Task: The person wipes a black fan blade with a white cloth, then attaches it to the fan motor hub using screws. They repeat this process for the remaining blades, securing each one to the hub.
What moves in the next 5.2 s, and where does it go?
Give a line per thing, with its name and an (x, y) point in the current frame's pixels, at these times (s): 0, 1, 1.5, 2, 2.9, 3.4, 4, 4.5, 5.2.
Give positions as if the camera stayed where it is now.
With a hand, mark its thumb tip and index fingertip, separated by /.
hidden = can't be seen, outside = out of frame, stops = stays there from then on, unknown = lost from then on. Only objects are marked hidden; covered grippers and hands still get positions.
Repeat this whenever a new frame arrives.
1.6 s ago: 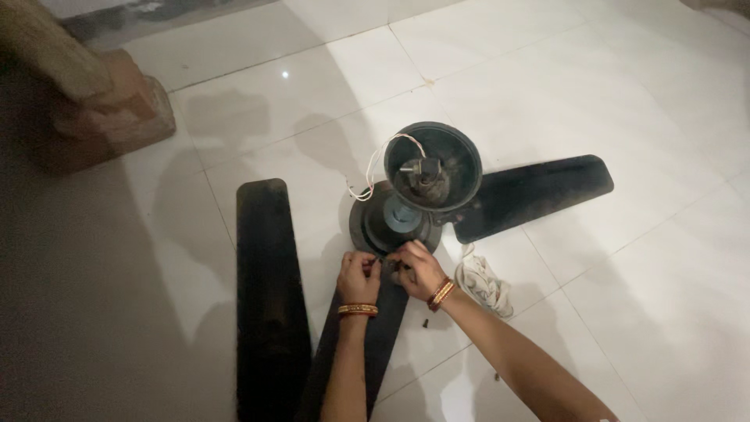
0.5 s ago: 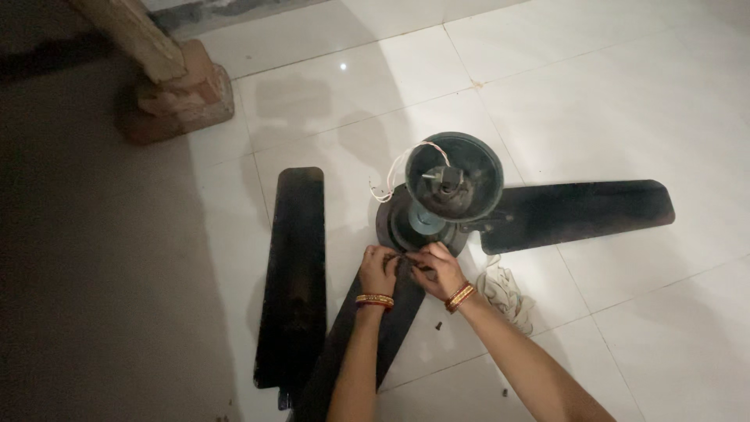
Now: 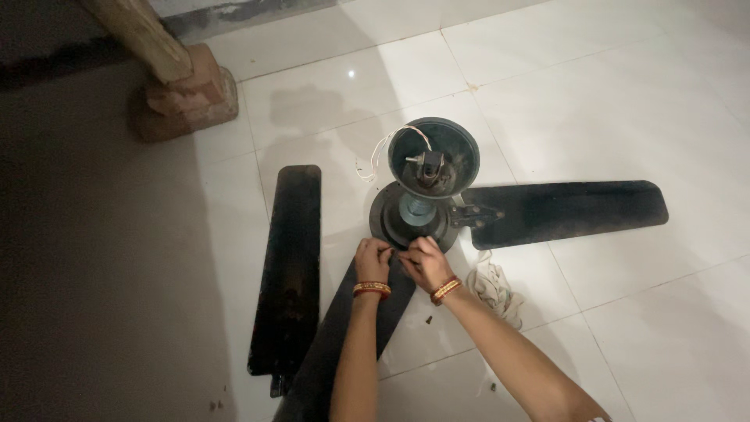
left hand: (389, 249)/(385, 244) (384, 251)/(381, 247) (380, 251)/(382, 244) (364, 256)/(364, 244) (357, 273)/(358, 268) (357, 279)/(361, 266) (455, 330)/(456, 329) (495, 403)/(492, 398) (412, 292)/(413, 283)
right hand: (404, 259)/(402, 252) (400, 258)/(403, 252) (402, 256)/(401, 250) (403, 257)/(403, 252) (417, 259)/(413, 253) (456, 251)/(459, 229) (442, 332)/(434, 322) (447, 321)/(443, 317) (446, 241)/(444, 262)

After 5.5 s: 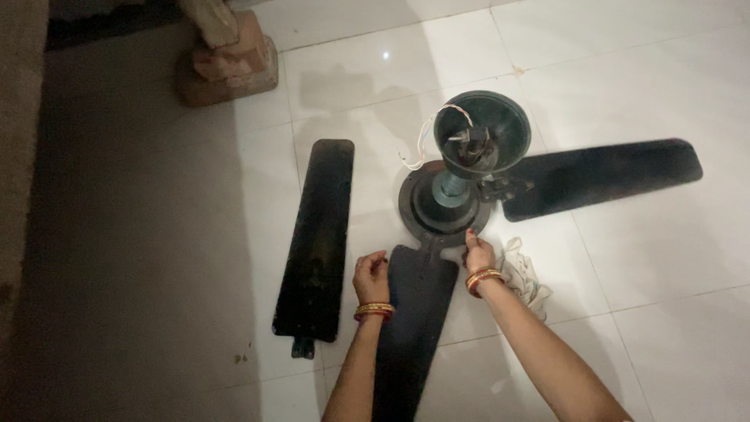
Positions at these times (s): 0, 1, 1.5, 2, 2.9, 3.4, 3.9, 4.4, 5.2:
black fan blade: (319, 241) (319, 241) (319, 241) (319, 241) (319, 241) (319, 241) (309, 237) (298, 224) (278, 249)
left hand: (383, 263)/(383, 254) (396, 271)/(397, 264) (394, 276)/(399, 268) (437, 293)/(437, 289) (427, 282)/(427, 276) (381, 286)/(374, 271) (333, 272)/(320, 264) (298, 265)/(293, 264) (342, 259)/(316, 260)
right hand: (471, 228)/(468, 249) (472, 220)/(469, 241) (473, 221)/(473, 242) (480, 205)/(486, 220) (468, 221)/(464, 228) (405, 259)/(388, 270) (409, 266)/(392, 280) (389, 302)/(387, 295) (381, 263)/(375, 259)

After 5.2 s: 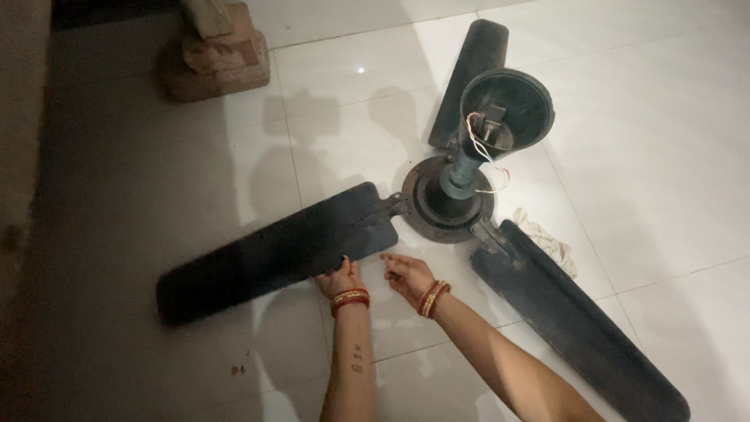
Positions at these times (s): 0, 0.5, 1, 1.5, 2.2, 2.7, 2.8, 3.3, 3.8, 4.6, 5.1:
black fan blade: (279, 252) (283, 248) (289, 249) (287, 247) (288, 245) (279, 241) stops
left hand: (345, 260)/(317, 262) (352, 261)/(326, 258) (375, 258)/(378, 252) (374, 253)/(381, 253) (375, 248)/(362, 242) (373, 246)/(361, 241) stops
right hand: (389, 261)/(382, 258) (392, 261)/(387, 254) (406, 265)/(393, 259) (398, 251)/(390, 241) (392, 186)/(385, 182) (399, 172)/(395, 168) (402, 181)/(398, 175) (413, 187)/(408, 191) (409, 189)/(408, 189) (404, 190)/(405, 189) (408, 193)/(403, 186)

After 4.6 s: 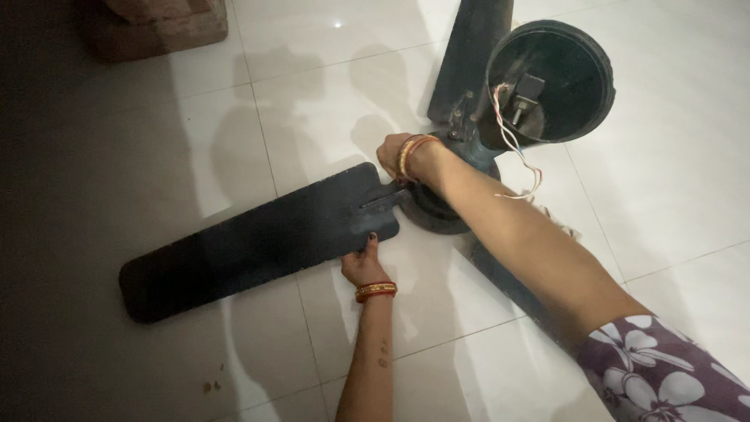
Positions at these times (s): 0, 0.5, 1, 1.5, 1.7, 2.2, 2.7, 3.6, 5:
black fan blade: (260, 241) (260, 240) (260, 234) (259, 225) (258, 226) (262, 226) (262, 226) (251, 225) (247, 226)
left hand: (372, 235)/(355, 229) (371, 235)/(356, 228) (366, 231)/(356, 230) (363, 234)/(352, 227) (363, 235)/(356, 232) (369, 246)/(379, 245) (367, 218)/(357, 192) (351, 240)/(339, 238) (350, 241)/(341, 239)
right hand: (404, 173)/(405, 171) (410, 177)/(403, 168) (401, 186)/(406, 178) (400, 186)/(395, 171) (400, 182)/(398, 176) (381, 160)/(387, 156) (379, 224)/(369, 214) (410, 195)/(400, 194) (412, 199)/(409, 196)

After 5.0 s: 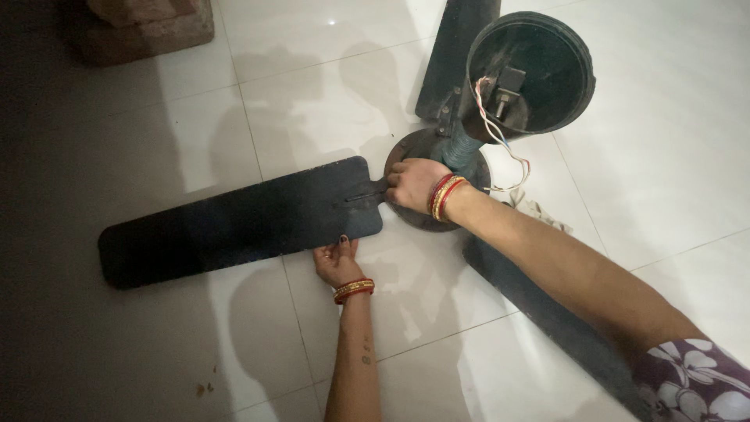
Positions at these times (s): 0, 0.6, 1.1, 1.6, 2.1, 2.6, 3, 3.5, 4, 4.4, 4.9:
left hand: (344, 240)/(336, 238) (345, 239)/(338, 240) (345, 239)/(338, 241) (346, 240)/(335, 237) (347, 240)/(339, 244) (346, 242)/(338, 247) (355, 245)/(358, 250) (395, 185)/(385, 181) (396, 183)/(389, 189) (398, 194)/(390, 185) (394, 210)/(395, 199)
right hand: (404, 196)/(401, 194) (396, 198)/(400, 192) (383, 203)/(404, 189) (385, 205)/(403, 191) (387, 206)/(399, 193) (381, 206)/(400, 194) (439, 227)/(454, 205) (425, 208)/(486, 160) (425, 202)/(486, 164) (427, 205)/(482, 170) (503, 194)/(523, 170)

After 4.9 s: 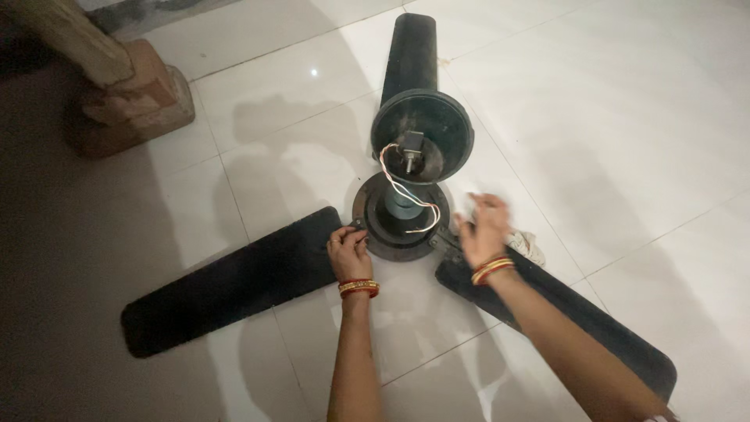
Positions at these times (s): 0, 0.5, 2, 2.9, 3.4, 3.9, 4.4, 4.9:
white cloth: (526, 246) (496, 224) (371, 228) (376, 207) (379, 197) (410, 205) (446, 214) (410, 244)
left hand: (365, 242)/(364, 233) (367, 235)/(361, 233) (374, 260)/(368, 243) (412, 253)/(379, 211) (393, 234)/(378, 208) (388, 241)/(373, 209) (403, 250)/(375, 205) (376, 239)/(369, 207)
right hand: (455, 216)/(470, 192) (501, 232)/(517, 226) (386, 268)/(376, 253) (445, 183)/(444, 170) (412, 163)/(402, 153) (437, 194)/(428, 180) (434, 234)/(432, 216) (406, 278)/(388, 260)

